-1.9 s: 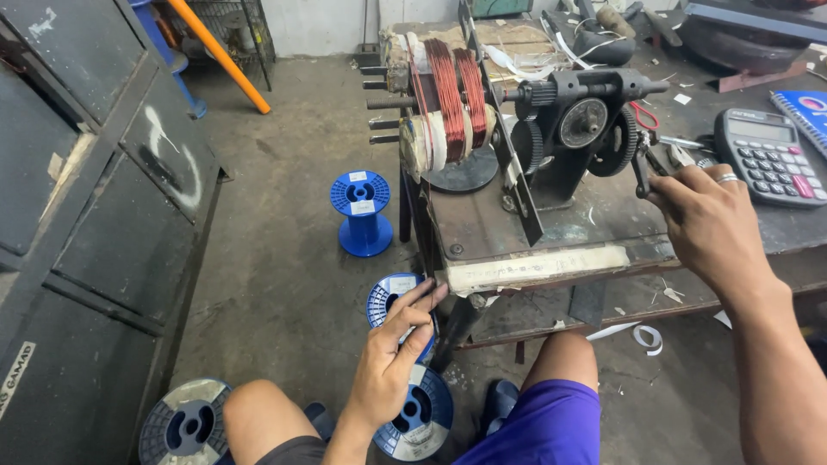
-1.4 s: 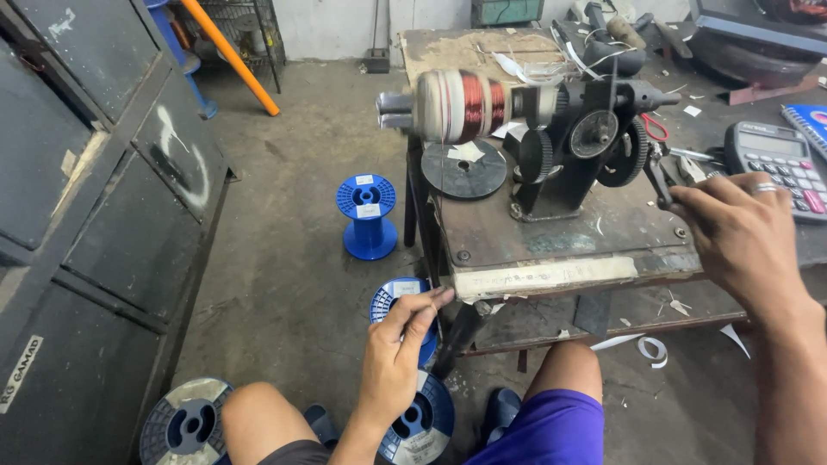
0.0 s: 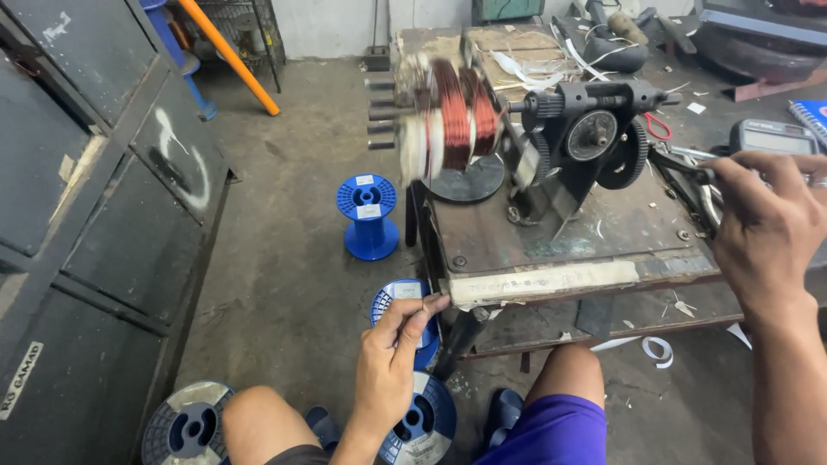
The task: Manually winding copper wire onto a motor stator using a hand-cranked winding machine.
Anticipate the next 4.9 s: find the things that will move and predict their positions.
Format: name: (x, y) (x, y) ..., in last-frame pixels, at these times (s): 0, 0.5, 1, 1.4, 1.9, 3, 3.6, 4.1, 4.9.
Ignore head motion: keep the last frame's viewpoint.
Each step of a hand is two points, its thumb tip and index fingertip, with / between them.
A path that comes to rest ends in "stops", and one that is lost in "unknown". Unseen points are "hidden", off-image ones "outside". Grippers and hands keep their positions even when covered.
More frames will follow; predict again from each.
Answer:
black hand crank: (680, 164) (685, 128) (669, 116) (662, 116) (654, 151) (668, 111) (672, 177) (655, 118) (690, 137)
coil former with copper windings: (451, 114) (460, 120) (455, 96) (455, 92) (457, 102) (461, 90) (459, 91) (460, 111) (458, 103)
left hand: (423, 313)/(438, 314) (427, 318)/(445, 302) (434, 327)/(450, 306) (427, 322)/(440, 326) (429, 323)/(438, 328) (428, 317)/(438, 321) (426, 313)/(435, 320) stops
right hand: (734, 170)/(707, 167) (724, 112)/(712, 102) (701, 94)/(692, 88) (651, 114)/(650, 116) (638, 176)/(644, 185) (656, 112)/(655, 107) (698, 203)/(691, 188) (672, 101)/(677, 92) (729, 128)/(736, 120)

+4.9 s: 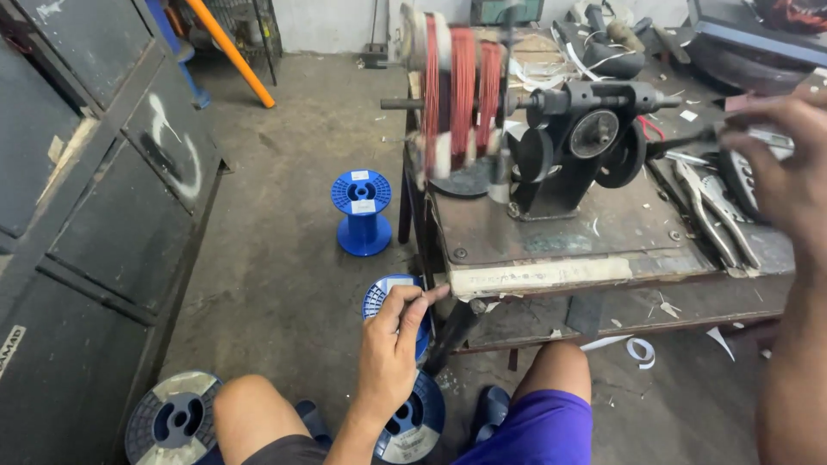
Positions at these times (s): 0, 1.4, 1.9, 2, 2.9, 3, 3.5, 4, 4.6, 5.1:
black hand crank: (682, 141) (652, 126) (642, 182) (650, 184) (684, 133) (684, 138) (670, 183) (645, 188) (636, 182) (649, 154)
copper wire strand: (425, 245) (427, 243) (423, 246) (426, 248) (439, 249) (439, 251) (427, 288) (424, 292) (421, 285) (425, 275)
left hand: (422, 299)/(430, 308) (424, 298)/(429, 307) (423, 296)/(430, 303) (424, 297)/(431, 302) (435, 313)/(447, 302) (438, 326)/(451, 317) (442, 433)/(447, 431) (426, 458)/(423, 451) (420, 463)/(418, 461) unknown
right hand: (720, 133)/(727, 125) (663, 110)/(674, 100) (649, 213)/(655, 203) (666, 216)/(666, 200) (724, 119)/(723, 108) (723, 124)/(723, 112) (694, 200)/(691, 192) (658, 213)/(656, 202) (637, 206)/(639, 192) (644, 227)/(644, 209)

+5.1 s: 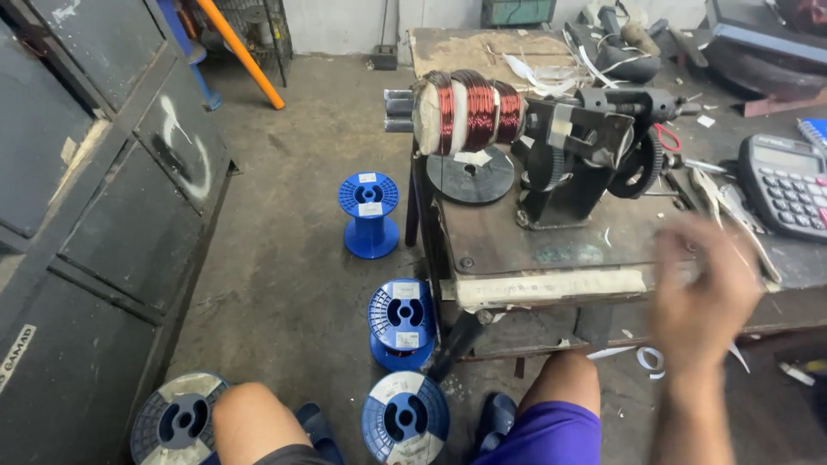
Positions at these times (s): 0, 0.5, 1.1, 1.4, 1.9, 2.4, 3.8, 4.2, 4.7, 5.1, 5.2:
black hand crank: (669, 161) (669, 161) (669, 161) (669, 161) (669, 161) (663, 160) (653, 177) (647, 188) (658, 195) (681, 186) (683, 179)
coil former with copper windings: (470, 112) (470, 112) (470, 112) (470, 112) (470, 112) (470, 112) (461, 112) (459, 102) (457, 121) (450, 107) (450, 108)
copper wire strand: (430, 278) (440, 257) (418, 257) (423, 189) (459, 201) (459, 209) (447, 223) (439, 227) (444, 241) stops
right hand: (656, 233)/(656, 214) (442, 311)/(430, 287) (422, 387)/(413, 364) (480, 371)/(475, 329) (729, 199)/(731, 174) (648, 172)/(646, 135) (646, 207)/(643, 185) (649, 214)/(651, 202) (674, 223)/(670, 207) (725, 201)/(711, 194) (731, 195)/(717, 186)

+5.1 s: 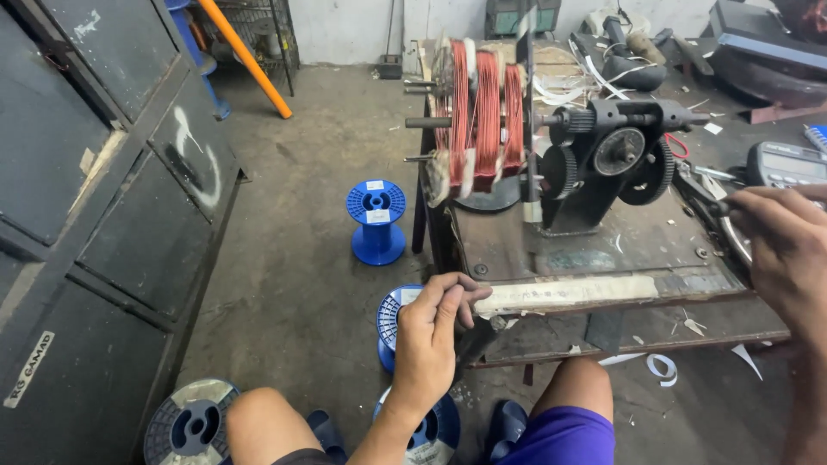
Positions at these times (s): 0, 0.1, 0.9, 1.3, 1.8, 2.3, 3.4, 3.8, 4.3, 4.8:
black hand crank: (699, 194) (701, 187) (704, 191) (701, 188) (712, 161) (681, 142) (669, 199) (704, 181) (697, 139) (678, 164)
coil former with copper windings: (482, 119) (482, 119) (480, 128) (482, 137) (487, 117) (484, 125) (487, 123) (491, 131) (496, 107) (485, 123)
copper wire strand: (465, 243) (467, 241) (474, 266) (460, 252) (453, 253) (459, 252) (450, 256) (458, 248) (451, 250) (453, 253)
left hand: (456, 288)/(476, 290) (456, 289)/(477, 290) (459, 388)/(494, 376) (453, 326)/(464, 342) (448, 307)/(459, 327) (453, 312)/(463, 334) (447, 310)/(455, 329) stops
right hand: (740, 209)/(727, 202) (746, 203)/(732, 194) (747, 207)/(731, 196) (753, 194)/(738, 187) (759, 153)/(749, 146) (703, 119)/(701, 113) (678, 223)/(673, 213) (743, 191)/(734, 184) (735, 115)/(724, 114) (674, 152)/(665, 154)

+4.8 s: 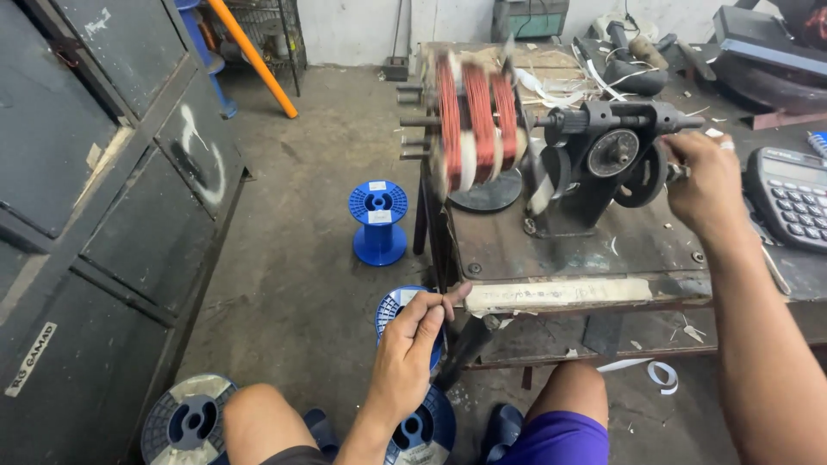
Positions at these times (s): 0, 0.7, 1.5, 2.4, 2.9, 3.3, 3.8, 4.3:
black hand crank: (676, 168) (670, 202) (689, 140) (670, 161) (671, 201) (702, 174) (680, 144) (678, 175)
coil former with copper windings: (478, 123) (478, 117) (482, 108) (474, 110) (476, 116) (484, 104) (487, 129) (481, 117)
right hand: (672, 156)/(663, 158) (675, 229)/(677, 218) (723, 116)/(716, 112) (670, 152)/(657, 146) (677, 232)/(677, 217) (746, 179)/(739, 172) (696, 123)/(691, 119) (657, 199)/(670, 208)

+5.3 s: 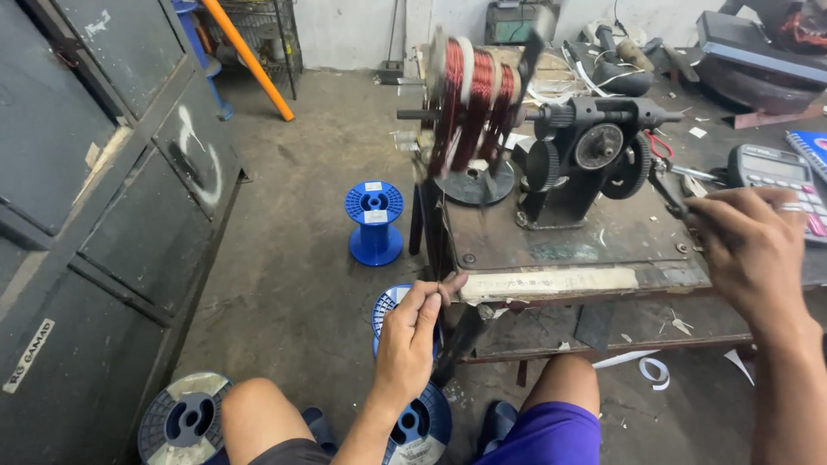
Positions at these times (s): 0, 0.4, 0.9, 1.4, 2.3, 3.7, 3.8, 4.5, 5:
black hand crank: (668, 195) (685, 158) (664, 165) (645, 190) (684, 152) (659, 190) (677, 190) (681, 141) (658, 140)
coil former with copper windings: (476, 103) (473, 113) (472, 121) (476, 105) (472, 113) (474, 109) (468, 108) (474, 123) (473, 113)
right hand: (692, 216)/(688, 204) (727, 151)/(715, 144) (665, 159)/(651, 149) (641, 217)/(645, 207) (727, 143)/(718, 134) (675, 223)/(669, 210) (701, 211)/(692, 197) (716, 124)/(705, 118) (669, 125)/(663, 121)

